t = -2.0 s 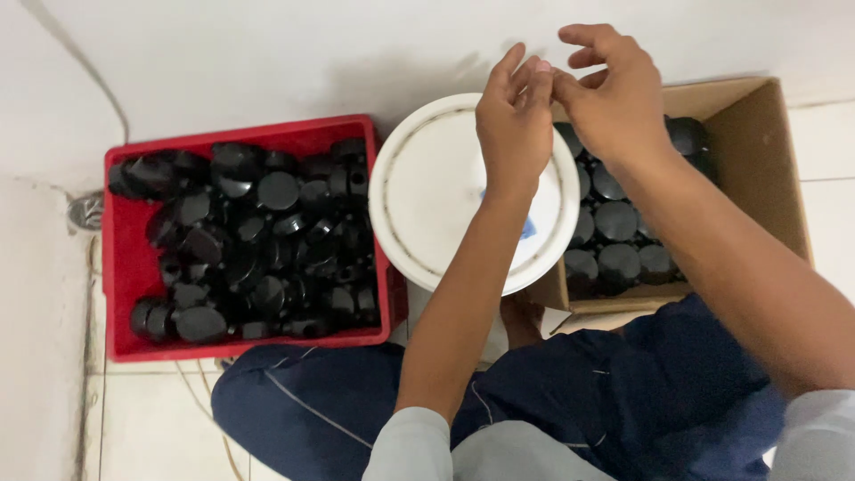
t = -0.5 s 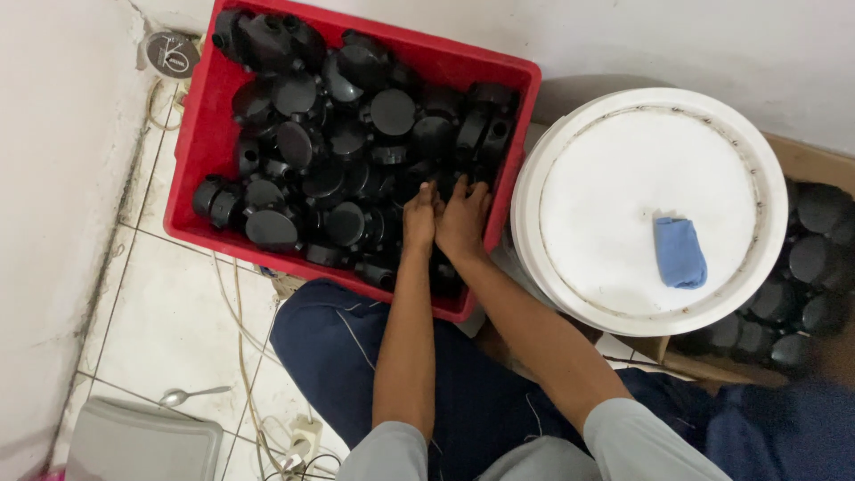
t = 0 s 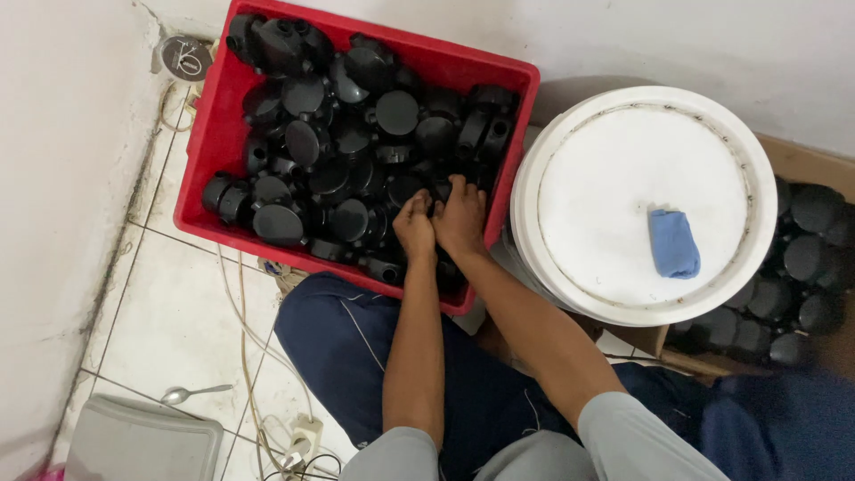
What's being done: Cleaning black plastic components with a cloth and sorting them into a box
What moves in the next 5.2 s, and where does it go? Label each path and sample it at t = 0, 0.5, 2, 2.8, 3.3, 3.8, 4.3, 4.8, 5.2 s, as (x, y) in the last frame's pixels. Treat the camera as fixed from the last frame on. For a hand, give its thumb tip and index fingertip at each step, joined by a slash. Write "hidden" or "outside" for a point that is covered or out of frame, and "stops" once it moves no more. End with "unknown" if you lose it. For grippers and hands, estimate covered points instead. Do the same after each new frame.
round black plastic component: (430, 198) (487, 178) (657, 238) stops
small blue cloth: (673, 243) (673, 243) (681, 215) (672, 240) (675, 246) (661, 267) (659, 219) (675, 207) (658, 228)
left hand: (420, 194)/(423, 188) (465, 178)/(452, 160) (650, 281)/(643, 189) (644, 282)/(634, 192) (646, 285)/(631, 195) (642, 279)/(632, 192) (638, 282)/(626, 189) (645, 285)/(627, 190) (638, 280)/(630, 189)
right hand: (442, 201)/(452, 178) (514, 185)/(529, 158) (689, 212)/(700, 210) (679, 235)/(693, 233) (683, 243)/(695, 241) (665, 271)/(670, 268) (669, 220)/(678, 217) (682, 206)/(692, 202) (666, 228)/(673, 223)

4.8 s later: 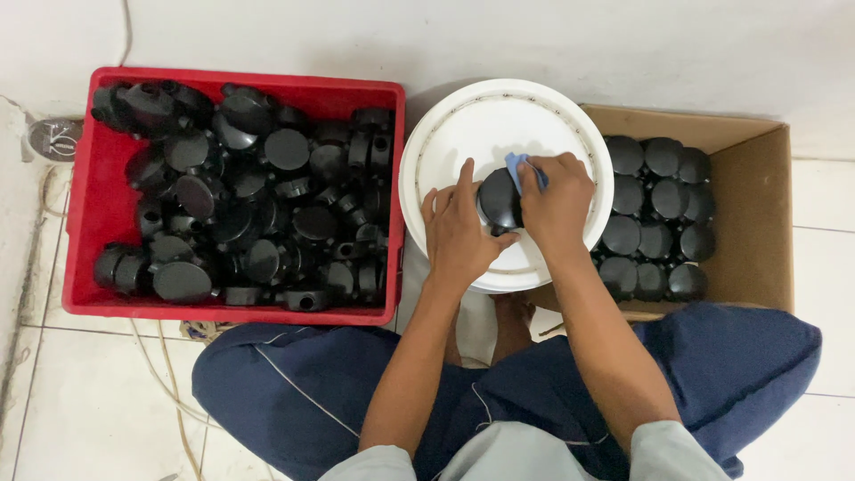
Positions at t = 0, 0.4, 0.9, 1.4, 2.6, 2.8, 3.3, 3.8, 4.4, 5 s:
round black plastic component: (504, 198) (505, 196) (509, 194) (510, 195) (502, 195) (507, 196) (514, 196) (511, 193) (519, 194) (518, 209)
small blue cloth: (524, 171) (514, 191) (515, 197) (518, 216) (496, 190) (532, 172) (544, 197) (555, 207) (561, 208) (561, 199)
left hand: (513, 242)/(468, 162) (508, 239)/(471, 161) (507, 240)/(472, 162) (510, 240)/(471, 162) (499, 230)/(472, 163) (509, 237)/(484, 169) (504, 235)/(494, 173) (514, 232)/(486, 176) (524, 238)/(514, 179) (516, 233)/(510, 186)
right hand: (522, 167)/(528, 162) (512, 188)/(516, 182) (513, 194)/(515, 187) (520, 217)/(516, 209) (495, 196)/(494, 188) (529, 172)/(535, 167) (552, 190)/(544, 189) (561, 201)/(559, 190) (565, 208)/(577, 184) (559, 191)/(559, 181)

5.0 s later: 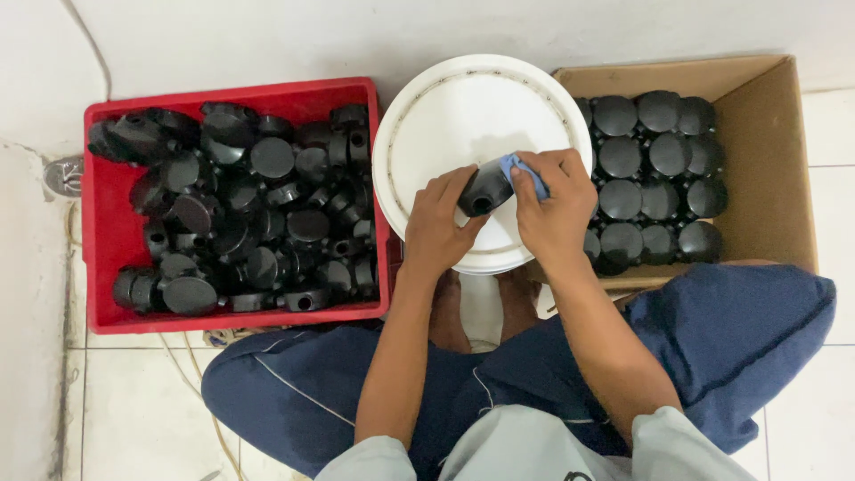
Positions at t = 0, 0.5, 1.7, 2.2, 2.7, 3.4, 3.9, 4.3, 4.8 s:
round black plastic component: (486, 188) (488, 190) (477, 169) (471, 172) (476, 177) (481, 177) (481, 180) (483, 182) (489, 183)
small blue cloth: (522, 174) (506, 195) (512, 203) (512, 220) (539, 191) (517, 185) (521, 175) (523, 174) (533, 162)
left hand: (488, 213)/(474, 167) (487, 213)/(473, 170) (483, 185)/(485, 152) (473, 183)/(489, 162) (480, 196)/(461, 160) (480, 199)/(469, 159) (482, 200)/(473, 163) (481, 201)/(473, 166) (486, 203)/(483, 166)
right hand: (520, 166)/(518, 155) (502, 189)/(499, 181) (502, 197)/(507, 182) (506, 197)/(499, 200) (531, 186)/(549, 164) (516, 177)/(517, 167) (519, 163)/(517, 158) (520, 163)/(518, 159) (535, 156)/(534, 147)

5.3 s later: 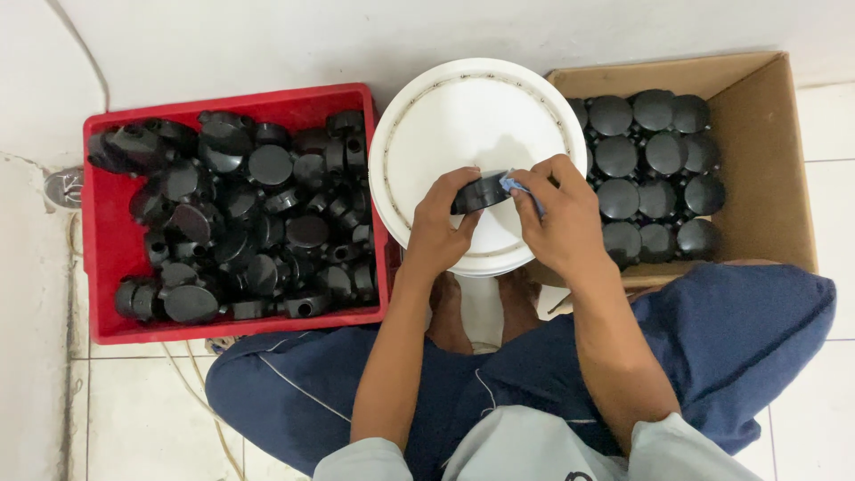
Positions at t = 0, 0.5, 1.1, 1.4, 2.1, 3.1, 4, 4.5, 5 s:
small blue cloth: (521, 190) (551, 184) (540, 181) (499, 187) (492, 173) (473, 170) (499, 157) (485, 158) (499, 159)
left hand: (478, 208)/(479, 176) (472, 205)/(458, 173) (469, 190)/(447, 153) (477, 190)/(452, 160) (490, 227)/(459, 165) (479, 227)/(436, 155) (484, 222)/(445, 154) (487, 224)/(444, 155) (484, 218)/(431, 148)
right hand: (519, 186)/(511, 177) (550, 168)/(550, 158) (541, 170)/(548, 152) (497, 181)/(504, 174) (494, 172)/(490, 167) (470, 176)/(466, 170) (495, 161)/(493, 157) (483, 163)/(480, 158) (494, 161)/(493, 155)

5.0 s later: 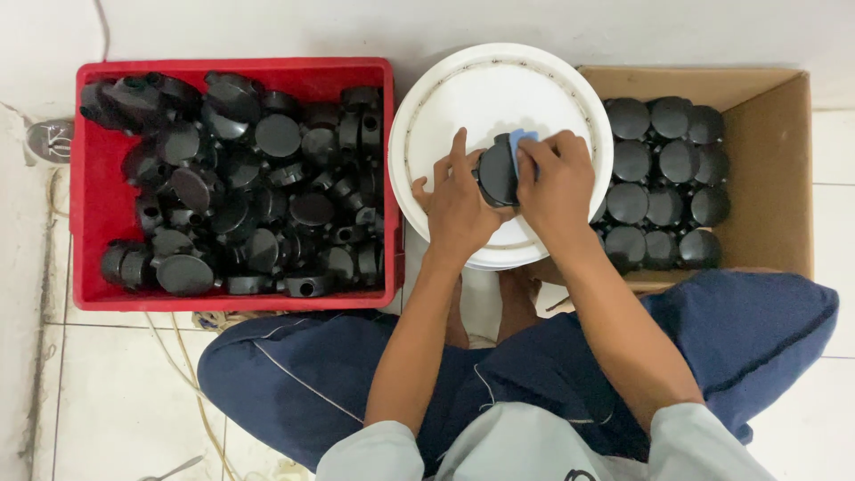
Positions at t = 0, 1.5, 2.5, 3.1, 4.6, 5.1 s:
round black plastic component: (502, 172) (510, 160) (660, 164) (740, 217) (674, 216) (677, 214)
small blue cloth: (524, 151) (504, 159) (543, 182) stops
left hand: (507, 208)/(461, 132) (472, 162)/(512, 164) (619, 138)/(641, 129) (714, 214)/(718, 212) (676, 228)/(674, 228) (677, 220)/(664, 222)
right hand: (523, 151)/(523, 145) (508, 160)/(510, 152) (702, 192)/(731, 139) (777, 221)/(788, 200) (693, 199)/(701, 190) (689, 211)/(701, 200)

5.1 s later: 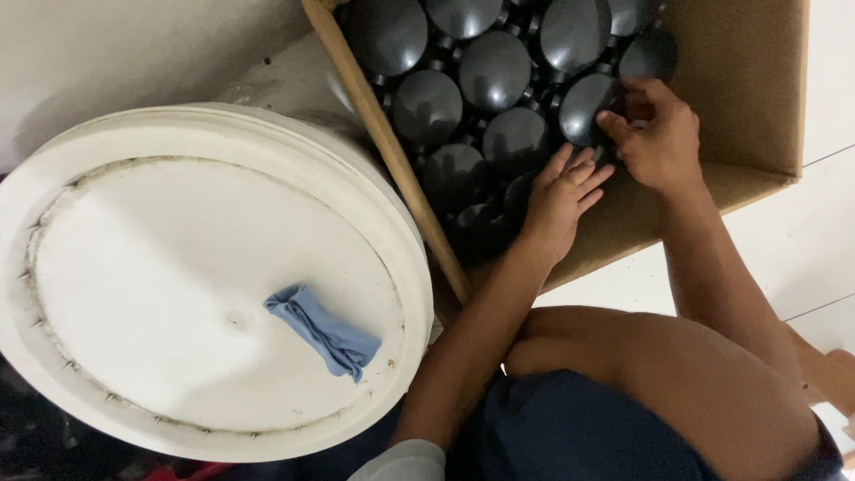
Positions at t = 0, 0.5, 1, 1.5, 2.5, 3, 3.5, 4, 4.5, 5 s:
round black plastic component: (592, 110) (583, 110) (580, 109) (571, 112) stops
round black plastic component: hidden hidden hidden hidden outside (74, 423) outside outside outside outside
small blue cloth: (322, 331) (322, 331) (322, 331) (322, 331) (322, 331) (322, 331) (322, 331) (322, 331) (318, 325) (297, 368)
left hand: (585, 161)/(574, 141) (576, 164)/(560, 145) (564, 167)/(548, 148) (539, 343)/(514, 207) (88, 457)/(79, 448) (118, 393)/(74, 398) outside outside (189, 478)/(55, 455) (285, 444)/(124, 417)
right hand: (604, 118)/(621, 86) (596, 116)/(617, 87) (607, 121)/(624, 91) outside outside/(72, 470) (156, 426)/(114, 386) outside (177, 453)/(189, 421) (295, 409)/(321, 365) (262, 464)/(266, 452)

